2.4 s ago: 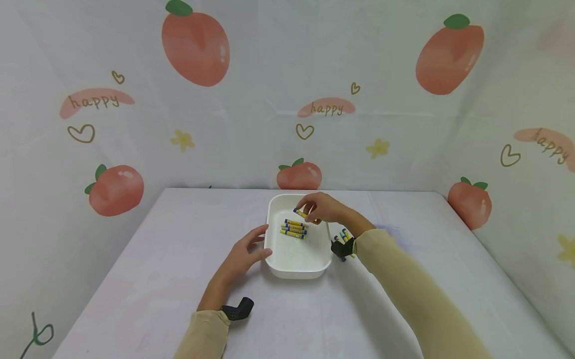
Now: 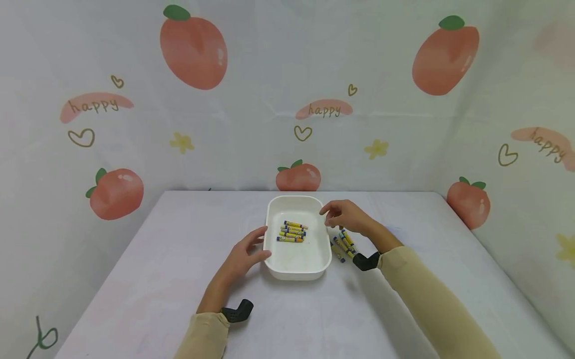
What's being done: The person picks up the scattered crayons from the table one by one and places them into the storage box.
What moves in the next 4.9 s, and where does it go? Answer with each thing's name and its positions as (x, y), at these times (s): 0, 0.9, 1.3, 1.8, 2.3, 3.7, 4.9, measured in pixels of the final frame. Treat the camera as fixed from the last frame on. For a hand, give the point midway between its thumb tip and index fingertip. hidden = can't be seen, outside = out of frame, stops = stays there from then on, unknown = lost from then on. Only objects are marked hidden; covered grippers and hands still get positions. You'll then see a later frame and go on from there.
pale pink crayon with yellow wrapper: (348, 238) (348, 238) (348, 238) (349, 239) (349, 235) (309, 214) (292, 244)
right hand: (321, 220) (342, 232) (344, 235) (344, 235) (343, 231) (301, 212) (286, 233)

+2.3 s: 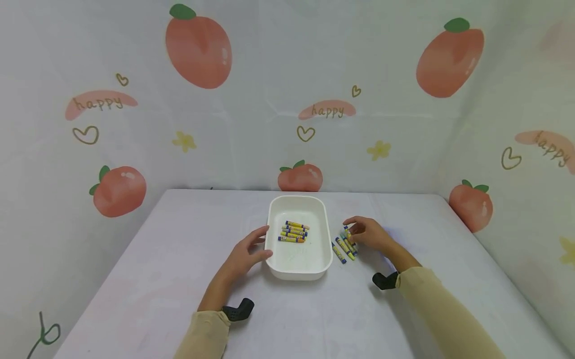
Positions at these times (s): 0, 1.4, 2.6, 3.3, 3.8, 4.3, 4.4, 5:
pale pink crayon with yellow wrapper: (350, 236) (311, 214) (293, 245) (298, 268) stops
right hand: (345, 232) (303, 212) (287, 233) (300, 222) (322, 222) (336, 228) (338, 231) (342, 242)

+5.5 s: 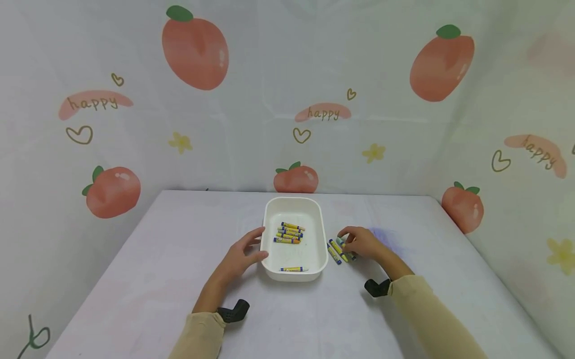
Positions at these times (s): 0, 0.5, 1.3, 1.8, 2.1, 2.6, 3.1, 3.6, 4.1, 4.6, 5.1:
mint crayon with yellow wrapper: (344, 246) (347, 240) (331, 216) (313, 218) (304, 226) (295, 237) (294, 239) (288, 262) stops
right hand: (339, 245) (341, 234) (326, 209) (306, 214) (296, 224) (286, 236) (285, 237) (287, 235) (303, 221) (321, 225) (329, 238)

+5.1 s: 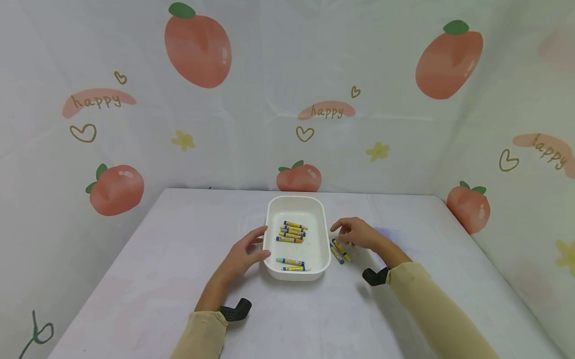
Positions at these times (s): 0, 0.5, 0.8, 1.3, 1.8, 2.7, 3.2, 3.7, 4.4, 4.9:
lime crayon with yellow wrapper: (341, 249) (341, 249) (342, 250) (346, 248) (341, 230) (309, 225) (299, 235) (291, 243) (288, 256) (288, 256)
right hand: (332, 237) (334, 246) (335, 247) (339, 245) (334, 226) (300, 223) (290, 233) (291, 226) (316, 216) (330, 225)

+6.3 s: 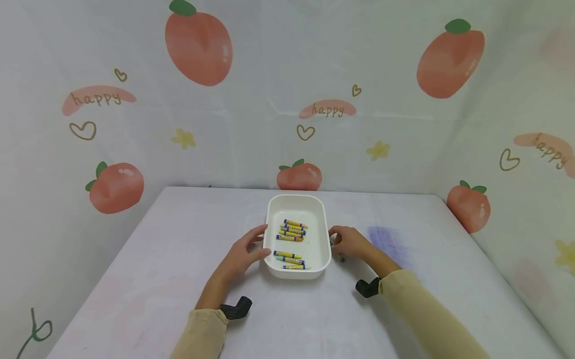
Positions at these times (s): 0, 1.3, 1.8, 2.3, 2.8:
dark crayon with yellow wrapper: (338, 250) (338, 216) (321, 210) (305, 220) hidden
right hand: (327, 246) (331, 210) (314, 204) (296, 217) unknown

